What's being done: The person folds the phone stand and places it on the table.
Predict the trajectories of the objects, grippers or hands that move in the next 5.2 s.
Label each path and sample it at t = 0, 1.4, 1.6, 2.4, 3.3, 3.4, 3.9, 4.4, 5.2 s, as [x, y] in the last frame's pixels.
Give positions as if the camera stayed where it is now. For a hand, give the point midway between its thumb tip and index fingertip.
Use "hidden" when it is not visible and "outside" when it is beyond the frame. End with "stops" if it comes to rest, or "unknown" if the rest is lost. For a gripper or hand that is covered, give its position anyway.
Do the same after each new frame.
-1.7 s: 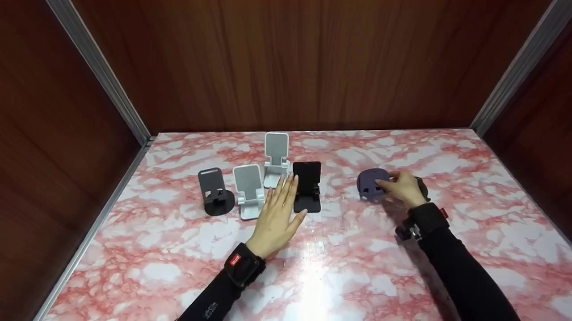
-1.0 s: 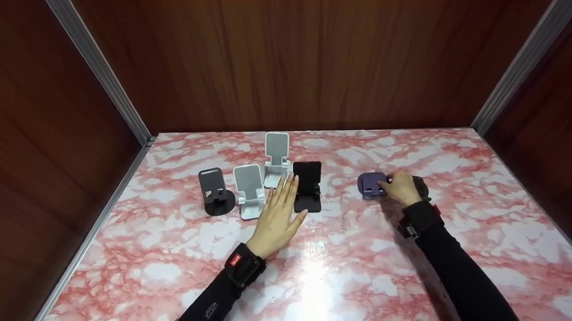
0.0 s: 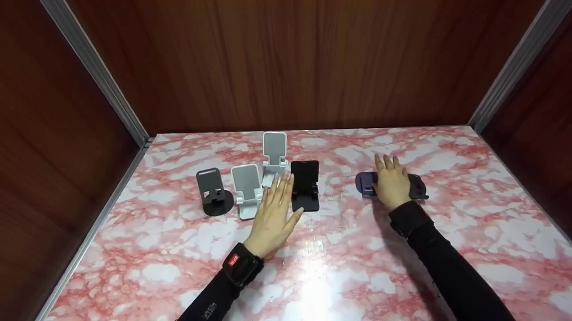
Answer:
black rectangular phone stand: [305, 185] [305, 185] [305, 185] [305, 186] [309, 189] [311, 189] [322, 192] [327, 193] [330, 194]
left hand: [302, 190] [297, 177] [299, 170] [302, 173] [307, 175] [310, 175] [321, 176] [326, 177] [328, 178]
right hand: [379, 167] [361, 190] [361, 191] [358, 191] [354, 194] [354, 194] [348, 198] [340, 204] [344, 204]

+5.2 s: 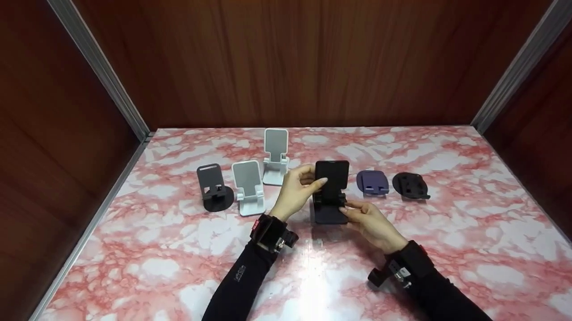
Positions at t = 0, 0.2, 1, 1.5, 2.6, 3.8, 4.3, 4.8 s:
left hand: [329, 176] [328, 173] [329, 169] [329, 168] [331, 169] [332, 174] [341, 182] [338, 183]
right hand: [345, 202] [347, 203] [344, 205] [343, 205] [345, 206] [343, 202] [348, 200] [358, 189]

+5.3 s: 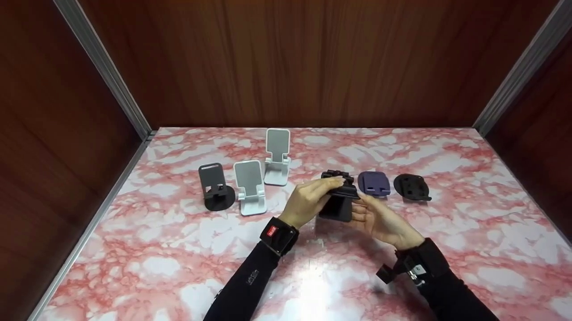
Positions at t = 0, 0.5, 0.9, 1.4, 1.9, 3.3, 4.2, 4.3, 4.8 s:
left hand: [343, 186] [336, 167] [333, 177] [334, 189] [335, 191] stops

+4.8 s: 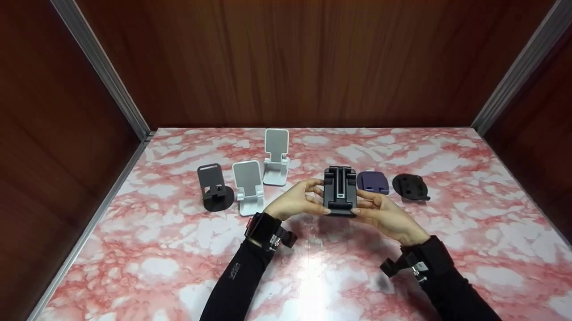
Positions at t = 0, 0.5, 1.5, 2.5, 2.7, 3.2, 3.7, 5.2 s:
right hand: [357, 198] [361, 193] [355, 180] [353, 179] [353, 178] [349, 178] [348, 172] [350, 199]

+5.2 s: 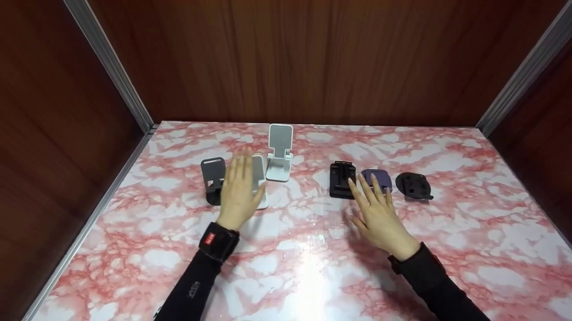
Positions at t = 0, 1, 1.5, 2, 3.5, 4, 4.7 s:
white phone stand with gray pad: [256, 181] [252, 183] [255, 185] [275, 188] [323, 198] [318, 201] [315, 204]
left hand: [263, 166] [247, 166] [250, 167] [268, 169] [319, 174] [324, 182] [320, 182]
right hand: [354, 196] [354, 197] [353, 198] [346, 202] [330, 217] [327, 221] [325, 221]

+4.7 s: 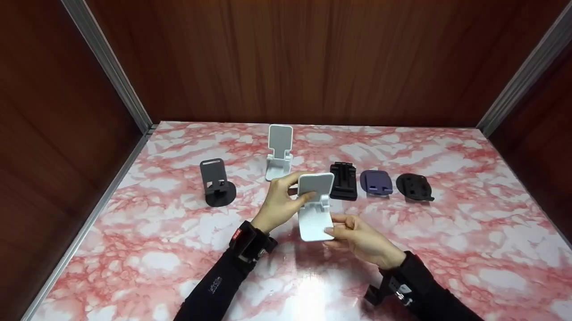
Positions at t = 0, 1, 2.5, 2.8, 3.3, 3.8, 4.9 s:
white phone stand with gray pad: [316, 206] [320, 211] [333, 197] stops
left hand: [320, 183] [329, 198] [323, 185] [324, 188] [324, 189] [325, 191] [326, 195]
right hand: [325, 223] [338, 205] [348, 197] [348, 198] [348, 198] [348, 200] [348, 203]

